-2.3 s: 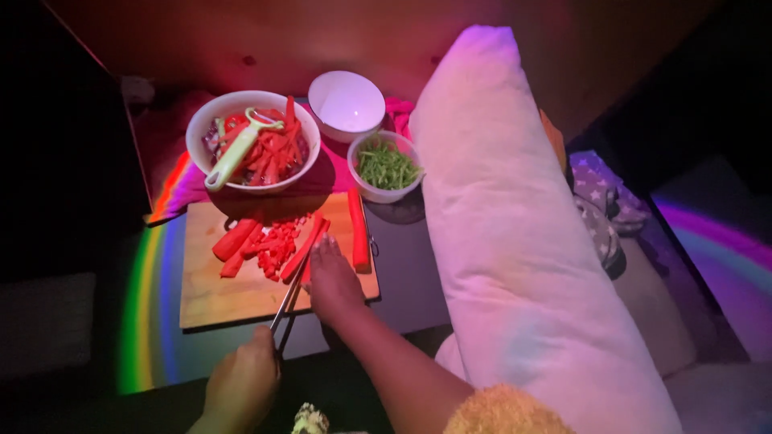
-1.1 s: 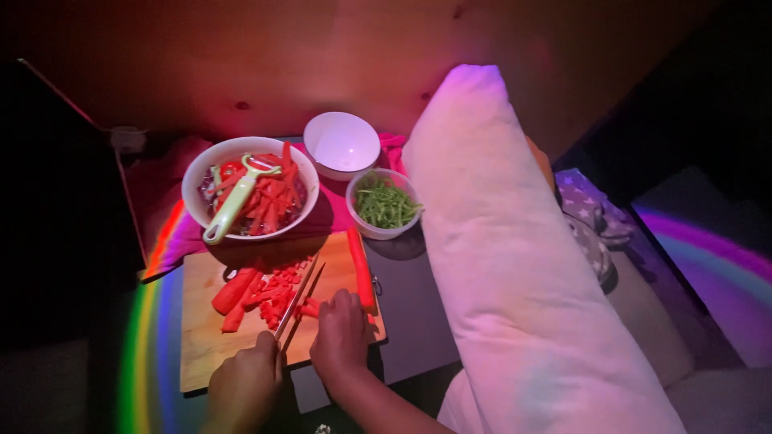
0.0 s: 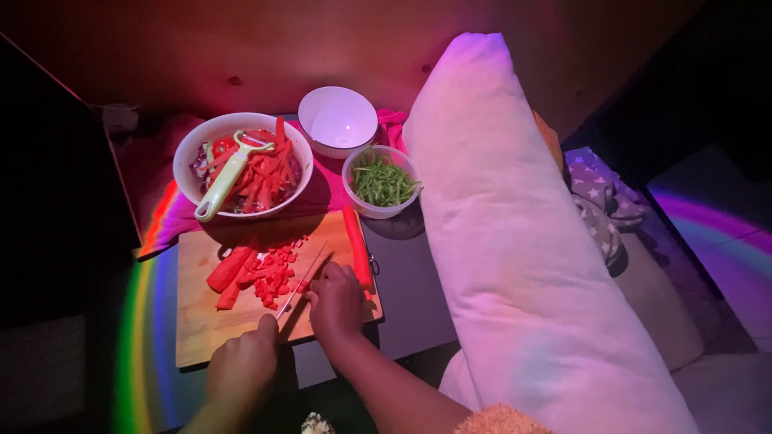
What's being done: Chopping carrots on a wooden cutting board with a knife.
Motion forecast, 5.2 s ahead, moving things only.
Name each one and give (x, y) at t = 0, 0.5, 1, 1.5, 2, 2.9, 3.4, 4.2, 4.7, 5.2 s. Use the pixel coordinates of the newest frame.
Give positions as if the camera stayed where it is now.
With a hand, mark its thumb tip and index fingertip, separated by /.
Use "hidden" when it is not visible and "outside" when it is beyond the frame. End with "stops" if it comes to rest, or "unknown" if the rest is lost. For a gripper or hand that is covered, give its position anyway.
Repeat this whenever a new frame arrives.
kitchen knife: (297, 289) (295, 296) (289, 312) (271, 303) (282, 302) (283, 289) (281, 306) (282, 283) (287, 280) (279, 298)
bunch of thin carrot strips: (320, 288) (319, 289) (322, 290) (319, 292) (321, 290) (314, 287) (309, 287) (306, 269) stops
left hand: (271, 344)/(265, 338) (269, 348)/(262, 345) (269, 358)/(256, 357) (258, 354)/(244, 355) (264, 355)/(257, 355) (265, 341)/(254, 343) (256, 354)/(248, 350) (262, 332)/(253, 331) (270, 329)/(259, 331) (251, 338)/(244, 335)
right hand: (308, 297)/(312, 291) (310, 300)/(315, 295) (314, 296)/(311, 293) (310, 298)/(309, 293) (311, 295)/(311, 291) (304, 302)/(306, 282) (306, 293)/(307, 284) (307, 274)/(308, 265) (302, 282)/(304, 272) (310, 271)/(313, 268)

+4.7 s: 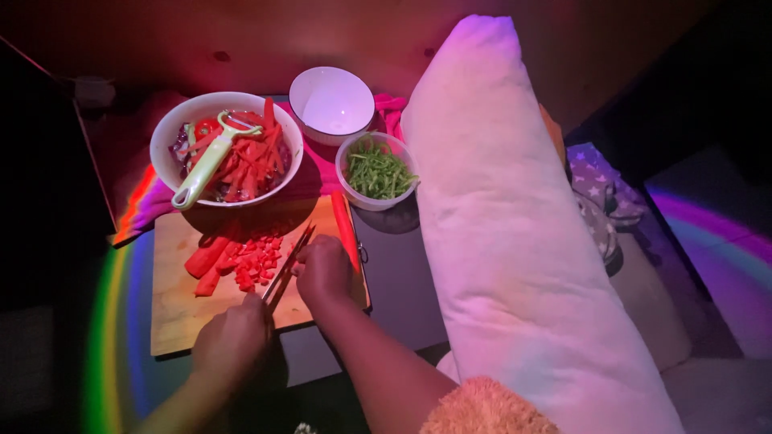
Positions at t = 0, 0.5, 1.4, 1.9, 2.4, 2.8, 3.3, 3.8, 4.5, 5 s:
kitchen knife: (281, 270) (272, 288) (269, 280) (285, 268) (281, 272) (285, 272) (278, 273) (273, 265) (266, 283) (271, 275)
left hand: (262, 319)/(251, 321) (243, 328)/(235, 325) (252, 324)/(234, 323) (266, 313)/(256, 317) (259, 323)/(250, 322) (265, 319)/(258, 320) (260, 320)/(249, 324) (255, 315)/(243, 317) (246, 327)/(236, 330) (245, 326)/(237, 326)
right hand: (297, 272)/(299, 263) (306, 261)/(309, 258) (297, 261)/(308, 252) (295, 272)/(301, 261) (294, 286)/(305, 270) (314, 254)/(323, 258) (300, 268)/(297, 255) (289, 272)/(291, 256) (292, 274)/(300, 263) (287, 272)/(298, 257)

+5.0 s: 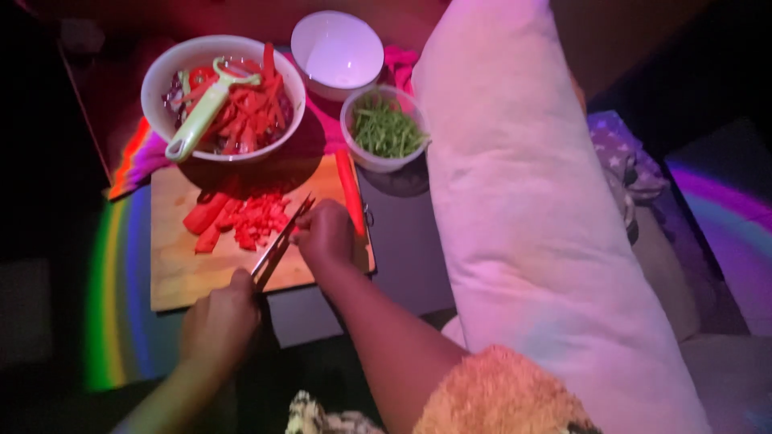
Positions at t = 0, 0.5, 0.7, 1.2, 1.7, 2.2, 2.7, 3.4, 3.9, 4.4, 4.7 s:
kitchen knife: (275, 244) (278, 240) (280, 240) (282, 258) (289, 249) (293, 241) (286, 259) (286, 263) (297, 253) (290, 238) (292, 243)
bunch of thin carrot strips: (298, 231) (301, 237) (300, 237) (306, 239) (305, 241) (308, 237) (307, 237) (309, 238) (316, 236) (306, 236) (304, 236)
left hand: (249, 294)/(241, 293) (258, 286)/(248, 294) (262, 289)/(251, 291) (253, 310)/(249, 306) (267, 295)/(260, 294) (271, 293)/(261, 289) (254, 307)/(255, 298) (255, 307)/(252, 302) (265, 300)/(261, 296) (272, 286)/(259, 286) (272, 295)/(263, 294)
right hand: (292, 241)/(303, 226) (297, 248)/(310, 235) (301, 250)/(311, 237) (303, 250)/(313, 235) (305, 251)/(315, 237) (307, 247)/(317, 231) (305, 251)/(313, 237) (309, 249)/(322, 237) (313, 243)/(318, 235) (305, 243)/(311, 230) (306, 243)/(313, 231)

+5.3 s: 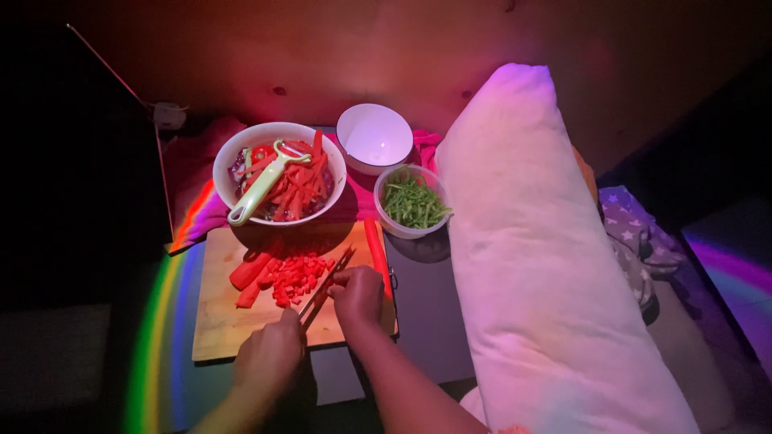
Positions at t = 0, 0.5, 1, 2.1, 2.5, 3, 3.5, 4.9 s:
kitchen knife: (320, 289) (309, 295) (317, 300) (315, 268) (295, 278) (283, 273) (262, 262) (237, 275)
left hand: (299, 336)/(289, 335) (281, 345)/(275, 341) (285, 341)/(280, 340) (302, 291)/(288, 321) (282, 294)/(259, 318) (263, 293)/(242, 321) (219, 299)/(221, 297) (216, 319)/(217, 317)
right hand: (332, 291)/(336, 279) (328, 294)/(336, 281) (336, 285)/(340, 280) (313, 264)/(325, 282) (317, 250)/(329, 263) (345, 240)/(325, 257) (288, 260)/(291, 256) (265, 270)/(262, 262)

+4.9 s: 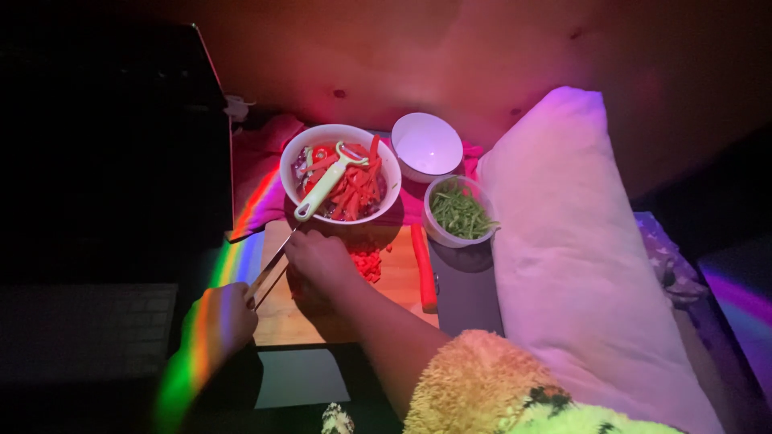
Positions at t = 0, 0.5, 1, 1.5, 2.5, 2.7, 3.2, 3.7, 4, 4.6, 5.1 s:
kitchen knife: (270, 265) (273, 275) (340, 265) (356, 281) (335, 287) (336, 282) (341, 283) (346, 284) (350, 279) (350, 275) (343, 272)
thick carrot piece: hidden (300, 265) (373, 269) (379, 291) (351, 276) (353, 273) (360, 273) (357, 278) (356, 277) (352, 271) (343, 271)
left hand: (248, 305)/(248, 303) (249, 311)/(255, 310) (316, 305)/(309, 306) (341, 319)/(329, 324) (339, 327)/(331, 331) (332, 330)/(326, 332) (331, 316)/(319, 322) (337, 318)/(326, 315) (339, 318)/(326, 317) (337, 320)/(329, 313) (334, 316)/(321, 314)
right hand: (299, 262)/(297, 254) (300, 267)/(306, 263) (361, 295)/(361, 287) (374, 329)/(372, 312) (348, 309)/(350, 302) (359, 312)/(354, 299) (361, 301)/(368, 300) (352, 305)/(361, 269) (350, 302)/(361, 268) (349, 301)/(358, 271) (352, 274)/(356, 264)

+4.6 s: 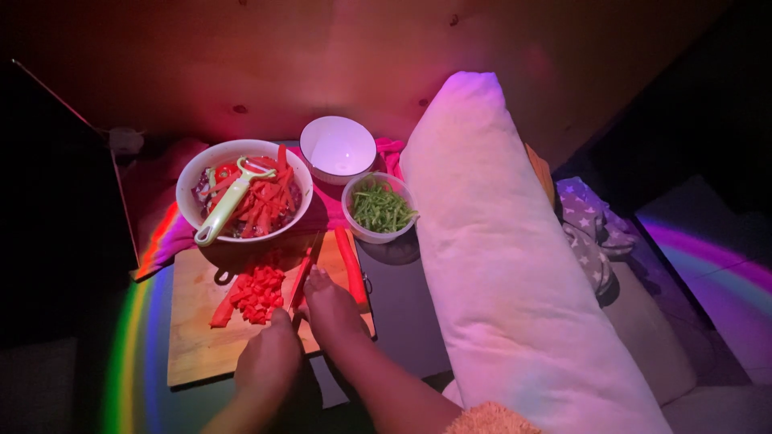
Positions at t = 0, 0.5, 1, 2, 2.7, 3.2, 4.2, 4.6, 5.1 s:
kitchen knife: (297, 286) (288, 285) (277, 293) (294, 292) (296, 290) (288, 287) (293, 285) (296, 296) (299, 306)
thick carrot piece: (303, 281) (295, 282) (287, 281) (300, 286) (300, 288) (300, 285) (299, 282) stops
left hand: (289, 335)/(280, 329) (284, 332)/(272, 331) (271, 352)/(258, 345) (288, 346)/(273, 341) (288, 330)/(278, 326) (285, 334)/(276, 330) (291, 327)/(281, 320) (291, 344)/(277, 338) (283, 354)/(277, 353)
right hand: (303, 312)/(309, 280) (303, 284)/(307, 272) (302, 293)/(305, 277) (309, 303)/(308, 280) (304, 316)/(310, 286) (304, 309)/(308, 280) (312, 279)/(311, 283) (314, 298)/(316, 274) (315, 278)/(314, 280)

